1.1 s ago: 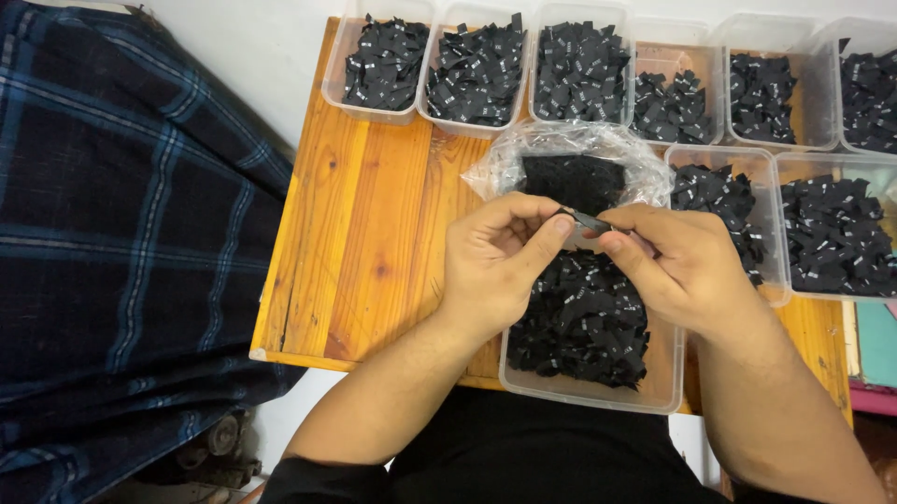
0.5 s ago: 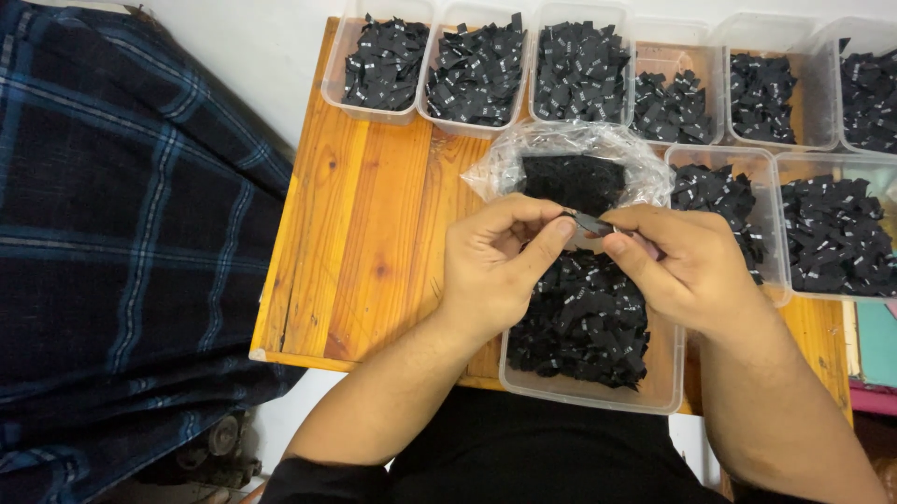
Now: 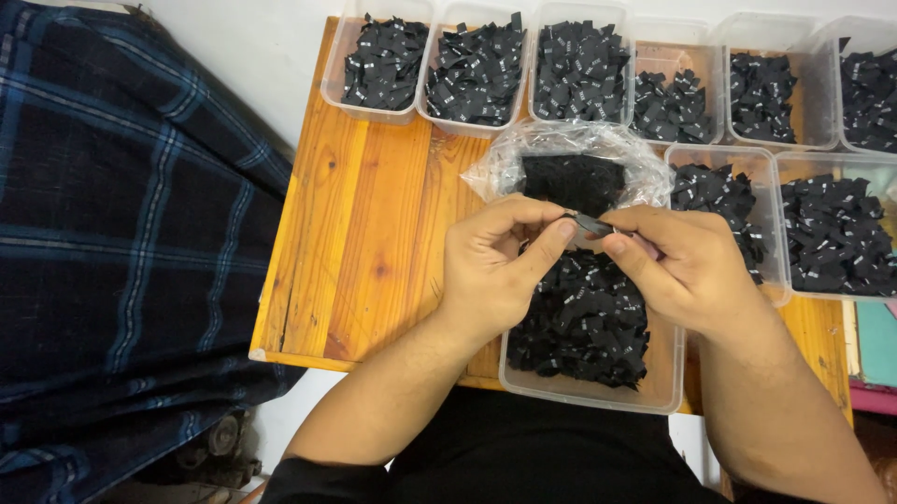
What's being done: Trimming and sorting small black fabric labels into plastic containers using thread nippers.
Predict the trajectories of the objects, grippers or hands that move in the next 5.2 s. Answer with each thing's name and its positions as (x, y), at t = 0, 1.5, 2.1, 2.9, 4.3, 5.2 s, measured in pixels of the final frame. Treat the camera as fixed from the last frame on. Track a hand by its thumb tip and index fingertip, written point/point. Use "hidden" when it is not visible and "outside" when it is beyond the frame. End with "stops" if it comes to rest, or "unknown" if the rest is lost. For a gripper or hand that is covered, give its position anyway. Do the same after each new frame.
pink-handled thread nippers: (618, 234) (619, 239) (619, 238) (619, 242) (631, 213) (661, 205)
small black fabric label: (569, 214) (579, 224) (577, 224) (579, 229) (576, 223) (577, 220)
left hand: (570, 226)/(572, 222) (580, 238)/(579, 231) (578, 237)/(577, 234) (580, 243)/(580, 240) (576, 234)/(578, 221) (572, 233)/(580, 203)
right hand: (610, 240)/(598, 231) (611, 246)/(599, 235) (609, 245)/(597, 234) (606, 249)/(598, 238) (626, 219)/(624, 203) (625, 216)/(619, 202)

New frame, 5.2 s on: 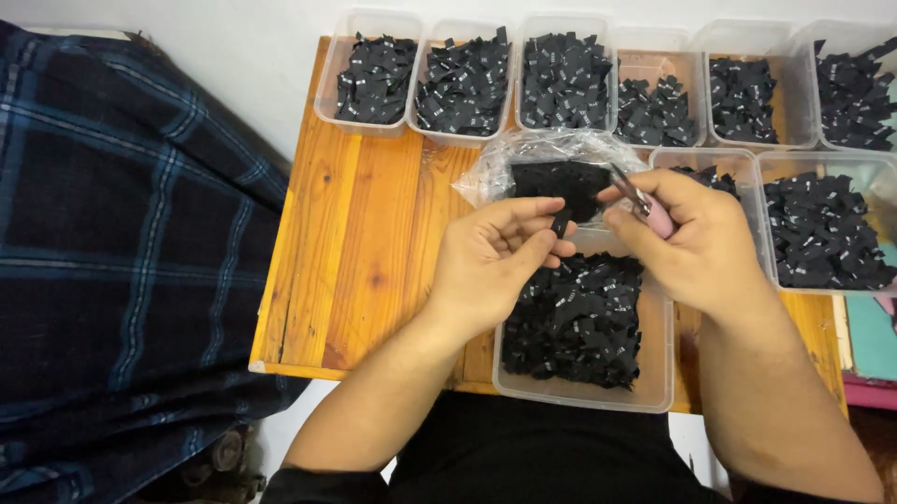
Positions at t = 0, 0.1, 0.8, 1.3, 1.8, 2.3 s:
pink-handled thread nippers: (642, 204) (639, 211) (726, 228) (797, 278) (862, 323) (862, 354)
left hand: (556, 235)/(563, 206) (558, 237)/(564, 203) (525, 237)/(527, 266) (522, 261)/(542, 260) (547, 236)/(543, 255) (549, 229)/(542, 255)
right hand: (608, 217)/(601, 203) (599, 223)/(593, 209) (712, 231)/(711, 231) (852, 234)/(839, 259) (811, 296)/(814, 270) (808, 329)/(811, 298)

